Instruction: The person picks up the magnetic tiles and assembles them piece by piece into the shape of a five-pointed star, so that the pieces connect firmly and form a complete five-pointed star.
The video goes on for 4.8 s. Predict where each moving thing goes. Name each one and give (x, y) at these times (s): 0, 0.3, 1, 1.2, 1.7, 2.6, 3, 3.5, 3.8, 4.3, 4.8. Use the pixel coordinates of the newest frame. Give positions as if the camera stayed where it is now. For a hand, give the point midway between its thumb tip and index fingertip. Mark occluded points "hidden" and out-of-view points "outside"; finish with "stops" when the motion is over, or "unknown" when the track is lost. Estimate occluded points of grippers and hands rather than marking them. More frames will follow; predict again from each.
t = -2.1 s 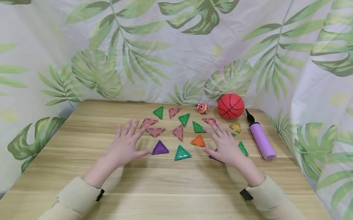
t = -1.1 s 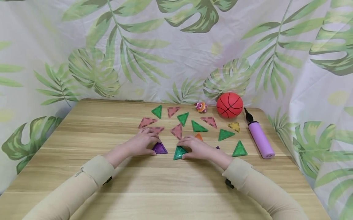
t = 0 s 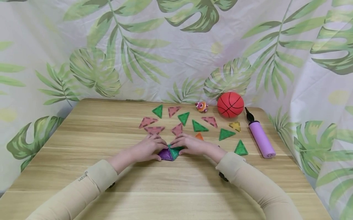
purple triangular magnetic tile: (217, 151) (217, 151) (217, 154) (216, 153) (214, 153) (185, 155) stops
right hand: (168, 149) (174, 145) (204, 145) (209, 150) (207, 152) (179, 154) (175, 153) (189, 142) (193, 139) (193, 141) (195, 144)

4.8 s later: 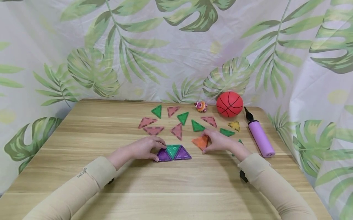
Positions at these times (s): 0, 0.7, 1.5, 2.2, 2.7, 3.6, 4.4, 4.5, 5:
orange triangular magnetic tile: (201, 143) (203, 146) (185, 161) (171, 163) (165, 166) stops
left hand: (157, 153) (157, 148) (159, 146) (159, 146) (159, 146) (159, 146) (159, 149) stops
right hand: (194, 144) (199, 141) (184, 155) (171, 160) (165, 161) (167, 158) (203, 133) (207, 130) (224, 123)

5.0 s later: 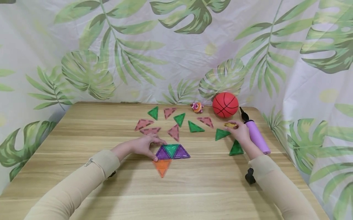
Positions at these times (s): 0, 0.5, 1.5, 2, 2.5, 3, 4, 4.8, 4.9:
yellow triangular magnetic tile: (231, 125) (230, 125) (228, 127) (227, 129) (226, 129) (223, 132) (209, 135) (214, 132) (214, 131)
green triangular magnetic tile: (221, 134) (221, 134) (219, 131) (218, 131) (216, 131) (212, 135) (198, 140) stops
left hand: (157, 151) (157, 151) (157, 151) (157, 151) (157, 151) (157, 151) (184, 136) stops
right hand: (220, 124) (223, 122) (221, 125) (223, 126) (223, 125) (220, 128) (204, 130) (211, 127) (211, 127)

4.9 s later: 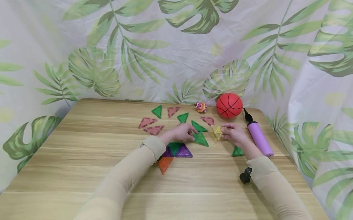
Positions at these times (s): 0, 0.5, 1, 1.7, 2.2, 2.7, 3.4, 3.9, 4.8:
yellow triangular magnetic tile: (217, 131) (214, 131) (203, 140) (186, 163) (185, 165) stops
left hand: (189, 136) (187, 136) (172, 139) (162, 151) (162, 151) (162, 152) (149, 136) (139, 123) (140, 123)
right hand: (214, 127) (211, 128) (201, 137) (184, 159) (182, 161) (183, 158) (181, 135) (162, 131) (152, 134)

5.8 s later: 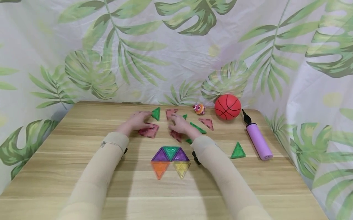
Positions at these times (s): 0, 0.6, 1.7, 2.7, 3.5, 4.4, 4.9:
pink triangular magnetic tile: (170, 113) (169, 115) (165, 119) stops

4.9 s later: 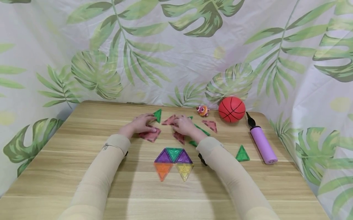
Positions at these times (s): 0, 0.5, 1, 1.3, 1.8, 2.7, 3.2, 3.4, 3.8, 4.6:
pink triangular magnetic tile: (179, 137) (179, 137) (179, 137) (179, 137) (180, 135) (173, 134) stops
green triangular magnetic tile: (190, 118) (190, 118) (190, 118) (184, 121) (185, 122) (182, 124) (185, 124) (185, 124) (183, 124) (186, 128)
left hand: (150, 123) (151, 124) (151, 124) (154, 123) (172, 136) (163, 136) stops
right hand: (166, 125) (163, 123) (166, 121) (176, 120) (181, 123) (179, 126) (186, 128) (188, 129) (181, 126) (183, 127)

